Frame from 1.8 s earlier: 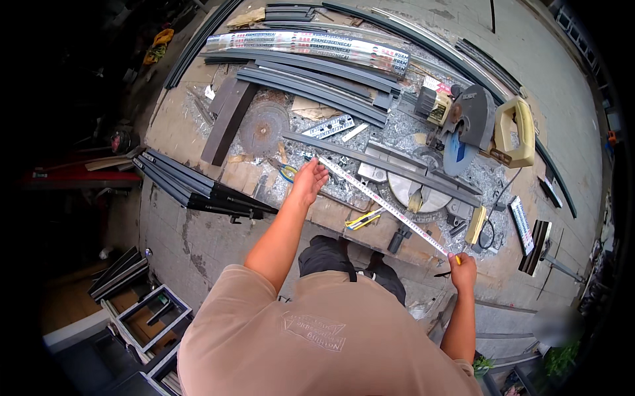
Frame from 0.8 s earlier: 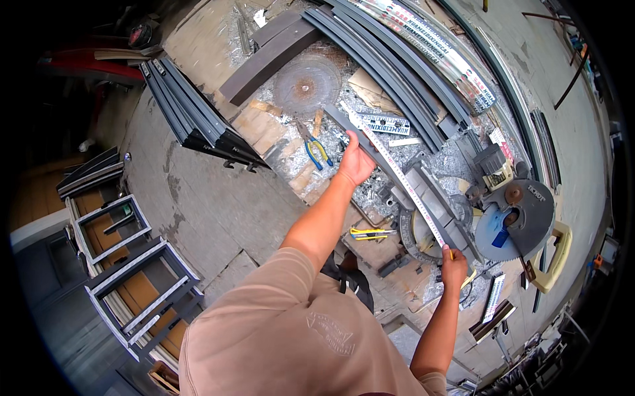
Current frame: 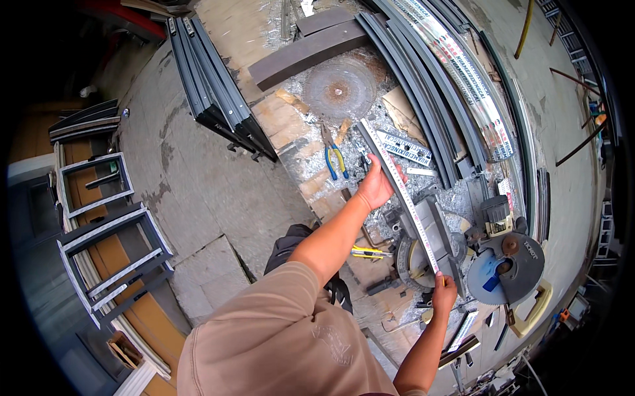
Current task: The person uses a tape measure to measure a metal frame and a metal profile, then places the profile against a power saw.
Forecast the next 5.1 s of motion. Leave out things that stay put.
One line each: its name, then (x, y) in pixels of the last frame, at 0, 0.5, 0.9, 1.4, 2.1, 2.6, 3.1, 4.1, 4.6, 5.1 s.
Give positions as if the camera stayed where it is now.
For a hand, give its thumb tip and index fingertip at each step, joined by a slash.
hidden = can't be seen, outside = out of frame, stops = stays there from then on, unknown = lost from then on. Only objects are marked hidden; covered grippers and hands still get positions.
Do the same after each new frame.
yellow tape measure: (442, 279) (439, 278) (442, 284) (442, 293) (435, 286) (433, 283) (432, 280) stops
gray metal profile: (408, 200) (408, 203) (387, 196) (392, 204) (390, 201) (390, 204) (380, 195) (396, 206) (396, 212) (398, 215)
yellow utility knife: (368, 252) (368, 252) (368, 252) (368, 252) (368, 252) (368, 252) (368, 252) (372, 249) (402, 300) (409, 299)
left hand: (368, 152)/(391, 161) (370, 153)/(391, 164) (334, 114)/(358, 128) (314, 83)/(341, 99) (306, 78)/(334, 93) (305, 77)/(334, 91) (327, 141)/(329, 142) (362, 250)/(367, 242) (406, 294)/(410, 289) (423, 284)/(421, 287)
right hand: (440, 274)/(441, 282) (436, 272)/(438, 279) (438, 277)/(444, 282) (438, 286)/(443, 291) (433, 282)/(435, 282) (433, 283)/(432, 281) (434, 283)/(432, 278) (433, 280)/(431, 275) (433, 281)/(432, 278) (429, 283)/(432, 279)

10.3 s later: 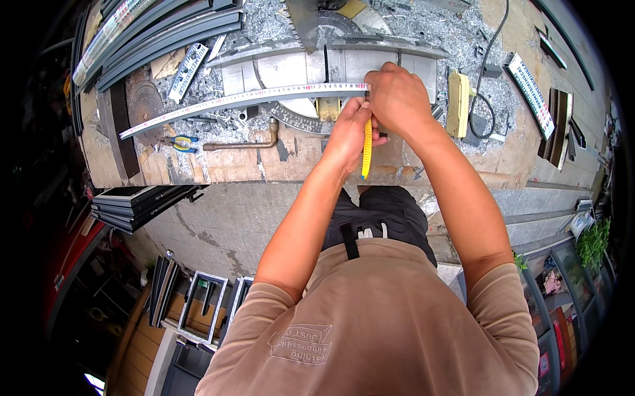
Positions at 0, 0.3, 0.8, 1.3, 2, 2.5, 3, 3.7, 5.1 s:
yellow tape measure: (368, 87) (368, 90) (372, 95) (371, 107) (359, 120) (282, 123) (229, 213) (414, 242) (153, 384)
gray metal profile: (250, 100) (250, 100) (246, 101) (242, 101) (229, 101) (222, 99) (230, 101) (219, 120) (186, 170)
yellow utility knife: (367, 148) (367, 148) (375, 150) (384, 150) (395, 163) stops
left hand: (369, 109)/(377, 110) (369, 111)/(376, 111) (381, 156)/(377, 145) (385, 161)/(385, 144) (231, 161)/(234, 152) (176, 117)/(187, 105) (170, 119)/(175, 109) (142, 159)/(147, 145) (157, 305)/(151, 272)
right hand: (374, 96)/(376, 89) (374, 96)/(375, 88) (374, 84)/(374, 86) (379, 88)/(373, 85) (378, 85)/(374, 83) (387, 83)/(387, 81) (366, 133)/(382, 117) (400, 158)/(420, 157) (348, 230)/(361, 224)

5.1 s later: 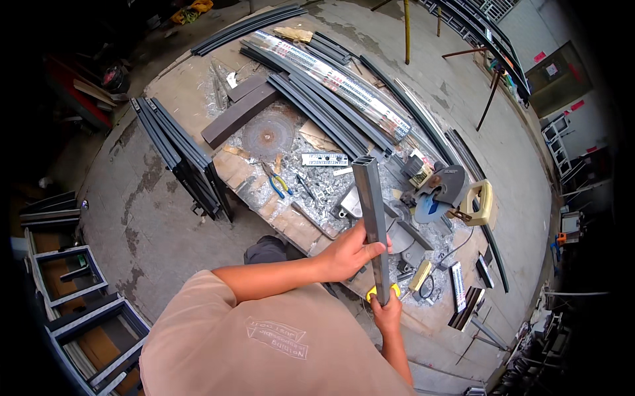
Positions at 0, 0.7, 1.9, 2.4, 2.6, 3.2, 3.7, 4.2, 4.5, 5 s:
gray metal profile: (374, 218) (374, 210) (378, 210) (382, 210) (382, 209) (382, 214) (380, 211) (385, 241) (379, 231) (345, 235)
left hand: (383, 245)/(383, 234) (383, 228)/(382, 221) (386, 229)/(385, 222) (387, 228)/(388, 217) (388, 227)/(387, 217) unknown
right hand: (373, 295)/(381, 294) (374, 292)/(382, 292) (373, 295)/(381, 293) (379, 298)/(379, 294) (381, 298)/(379, 294) (379, 299)/(379, 297) (379, 298)/(379, 297) (378, 296)/(384, 294) (379, 296)/(384, 294) (362, 269)/(371, 267)

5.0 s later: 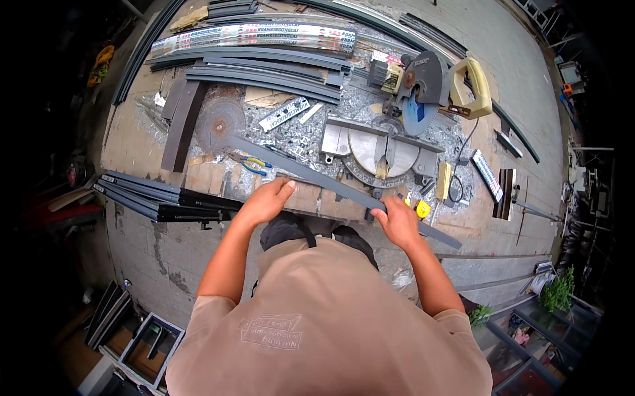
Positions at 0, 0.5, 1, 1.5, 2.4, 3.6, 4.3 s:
gray metal profile: (337, 186) (325, 175) (304, 142) (308, 130) (309, 124) (304, 124) (299, 125)
miter saw with cream handle: (425, 89) (425, 89) (425, 89) (425, 89) (425, 89) (425, 89) (415, 134)
left hand: (291, 188)/(292, 183) (298, 181)/(299, 169) (266, 147)/(269, 141) (263, 128)/(265, 128) (324, 135)/(305, 129) (324, 130)/(305, 132) (333, 129)/(314, 126)
right hand: (373, 212)/(383, 204) (306, 183)/(317, 174) (339, 153)/(344, 156) (367, 138)/(359, 146) (367, 137)/(359, 144) (492, 67)/(486, 73) (451, 152)/(462, 144)

